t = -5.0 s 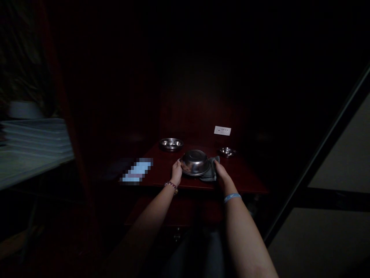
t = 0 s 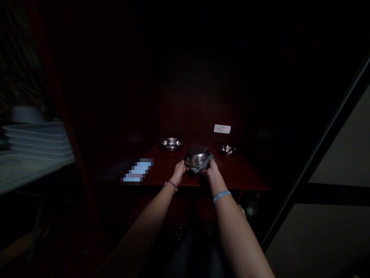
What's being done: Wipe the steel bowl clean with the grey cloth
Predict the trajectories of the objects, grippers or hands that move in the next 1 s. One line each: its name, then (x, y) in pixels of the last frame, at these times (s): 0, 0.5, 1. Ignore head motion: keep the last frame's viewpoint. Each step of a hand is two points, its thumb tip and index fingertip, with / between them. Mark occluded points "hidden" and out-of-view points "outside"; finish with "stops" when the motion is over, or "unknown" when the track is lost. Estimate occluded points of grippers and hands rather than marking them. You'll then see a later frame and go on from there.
large steel bowl: (197, 158) (196, 159) (200, 166)

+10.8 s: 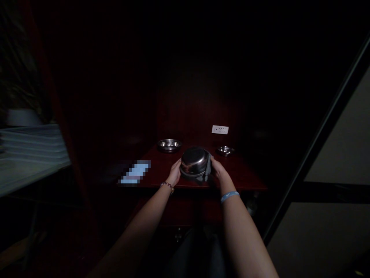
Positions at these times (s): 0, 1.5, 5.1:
large steel bowl: (195, 162) (194, 164) (194, 173)

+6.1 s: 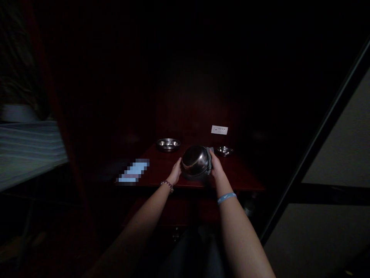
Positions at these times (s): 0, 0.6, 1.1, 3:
large steel bowl: (195, 161) (188, 163) (192, 157) (194, 168)
grey cloth: (209, 161) (201, 162) (203, 156) (197, 165)
left hand: (182, 158)/(186, 158) (176, 157)/(181, 158) (174, 157)/(182, 155) (183, 160)/(187, 160)
right hand: (208, 149)/(202, 152) (199, 152)/(194, 154) (201, 148)/(196, 151) (193, 173)/(194, 163)

